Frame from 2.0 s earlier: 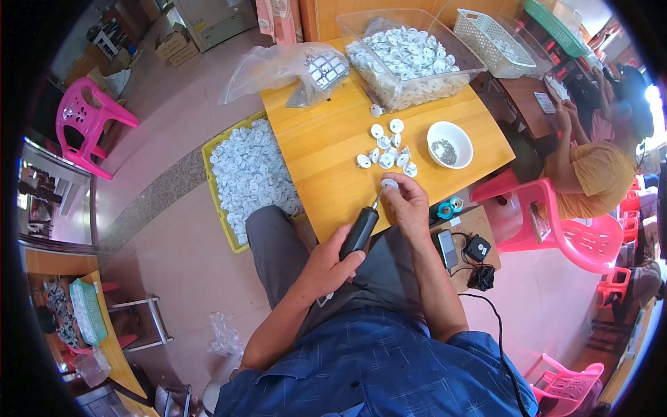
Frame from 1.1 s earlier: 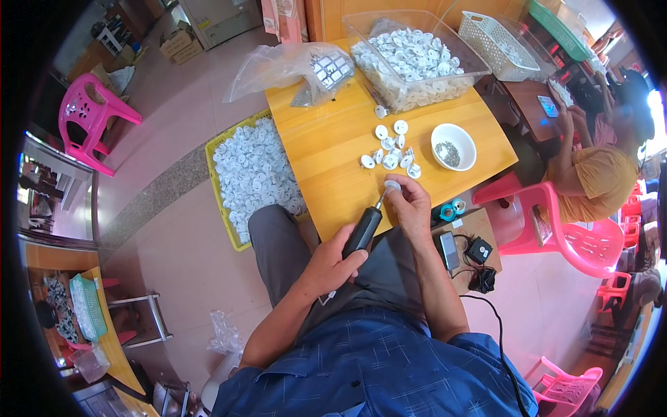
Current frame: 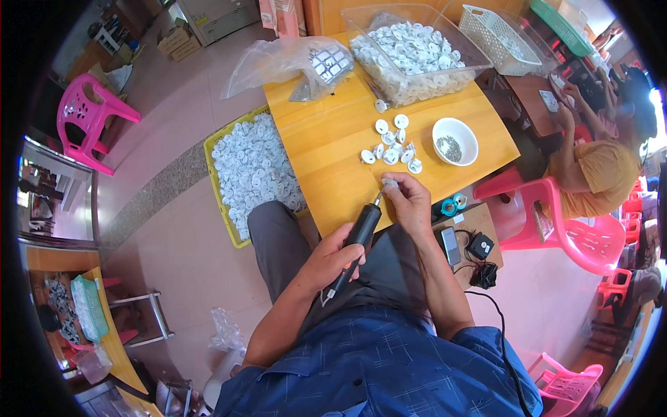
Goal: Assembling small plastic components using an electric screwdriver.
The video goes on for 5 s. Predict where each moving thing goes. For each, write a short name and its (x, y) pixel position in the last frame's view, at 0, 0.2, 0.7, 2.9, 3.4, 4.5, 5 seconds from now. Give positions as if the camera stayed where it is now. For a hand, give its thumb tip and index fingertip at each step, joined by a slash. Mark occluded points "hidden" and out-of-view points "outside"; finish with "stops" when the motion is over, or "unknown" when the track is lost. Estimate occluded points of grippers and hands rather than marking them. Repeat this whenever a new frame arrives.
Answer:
black electric screwdriver: (356, 240) (357, 239) (359, 239) (335, 240) (338, 241) (360, 251) (359, 251)
round white plastic component: (390, 185) (390, 184) (390, 184) (360, 189) stops
left hand: (362, 249)/(368, 242) (362, 248)/(368, 239) (363, 246)/(369, 239) (336, 240)/(344, 230) (341, 241)/(348, 231) (367, 265)/(368, 238) (365, 266)/(369, 243)
right hand: (385, 186)/(384, 177) (386, 186)/(384, 178) (386, 184)/(384, 177) (382, 165)/(382, 159) (372, 166)/(377, 164) (387, 187)/(392, 179) (389, 193)/(392, 185)

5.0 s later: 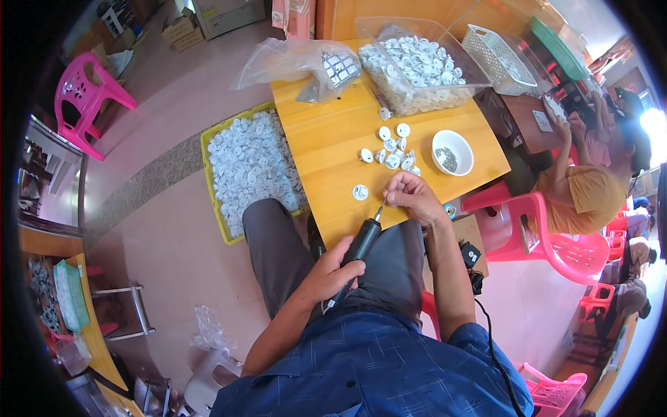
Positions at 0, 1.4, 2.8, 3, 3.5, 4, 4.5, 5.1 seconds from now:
black electric screwdriver: (356, 251) (344, 243) (349, 246) (349, 246) (348, 245) (348, 246) (347, 247) (338, 242)
round white plastic component: (366, 155) (365, 159) (376, 185) stops
left hand: (362, 266)/(366, 245) (351, 254)/(354, 235) (357, 256)/(359, 237) (357, 256)/(358, 236) (357, 255)/(359, 237) (356, 255)/(359, 237) (354, 256)/(358, 240) (345, 246)/(350, 232)
right hand: (388, 197)/(391, 190) (363, 161)/(370, 154) (374, 186)/(372, 181) (374, 187)/(372, 182) unknown

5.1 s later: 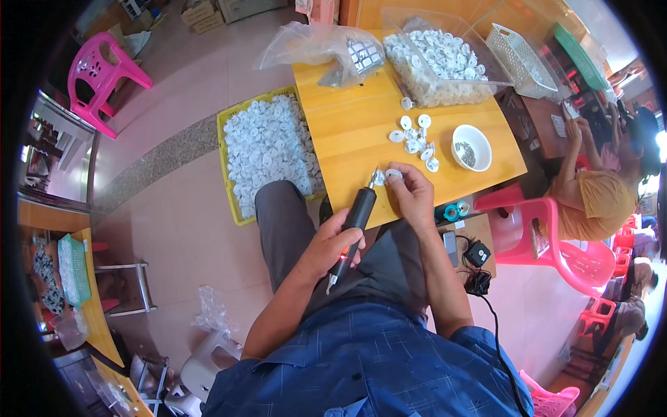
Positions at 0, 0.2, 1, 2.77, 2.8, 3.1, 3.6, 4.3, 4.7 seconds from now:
round white plastic component: (378, 178) (378, 178) (373, 171) (349, 119) stops
round white plastic component: (394, 174) (401, 167) (406, 151) stops
left hand: (360, 233)/(365, 219) (353, 230)/(358, 216) stops
right hand: (390, 177)/(390, 168) (400, 169)/(399, 159) (378, 173)/(377, 167) (389, 168)/(394, 167) (390, 167)/(395, 167) (397, 161)/(400, 162) (396, 170)/(401, 166) (394, 177)/(404, 175) (395, 177)/(404, 173)

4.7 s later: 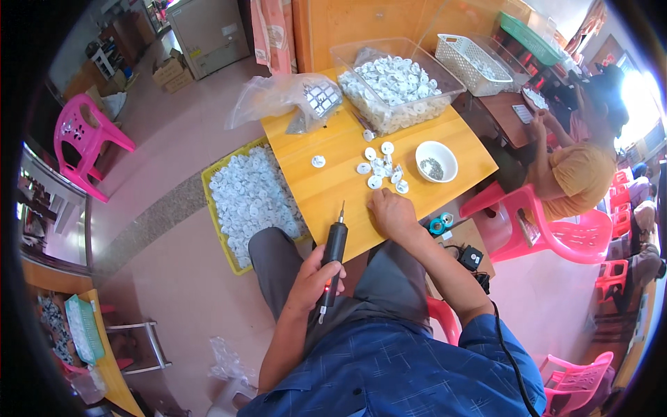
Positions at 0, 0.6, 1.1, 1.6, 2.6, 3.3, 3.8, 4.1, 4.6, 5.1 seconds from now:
black electric screwdriver: (332, 261) (332, 261) (330, 260) (329, 261) (329, 260) (331, 261) (331, 261) (342, 263) (348, 266) (349, 267)
left hand: (338, 264)/(340, 250) (340, 265)/(341, 251) (337, 263)/(338, 250) (336, 263)/(337, 250) (334, 263)/(336, 253) (336, 264)/(338, 251) (337, 265)/(338, 253) (348, 274)/(350, 254) (355, 280)/(356, 256) (358, 279)/(357, 257)
right hand: (371, 206)/(379, 200) (375, 204)/(378, 204) (373, 199)/(375, 195) (372, 195)/(373, 195) (437, 166)/(437, 165) (438, 168)/(440, 164) (429, 156)/(430, 156) (399, 184)/(399, 179) (377, 203)/(376, 199) (378, 207)/(377, 202)

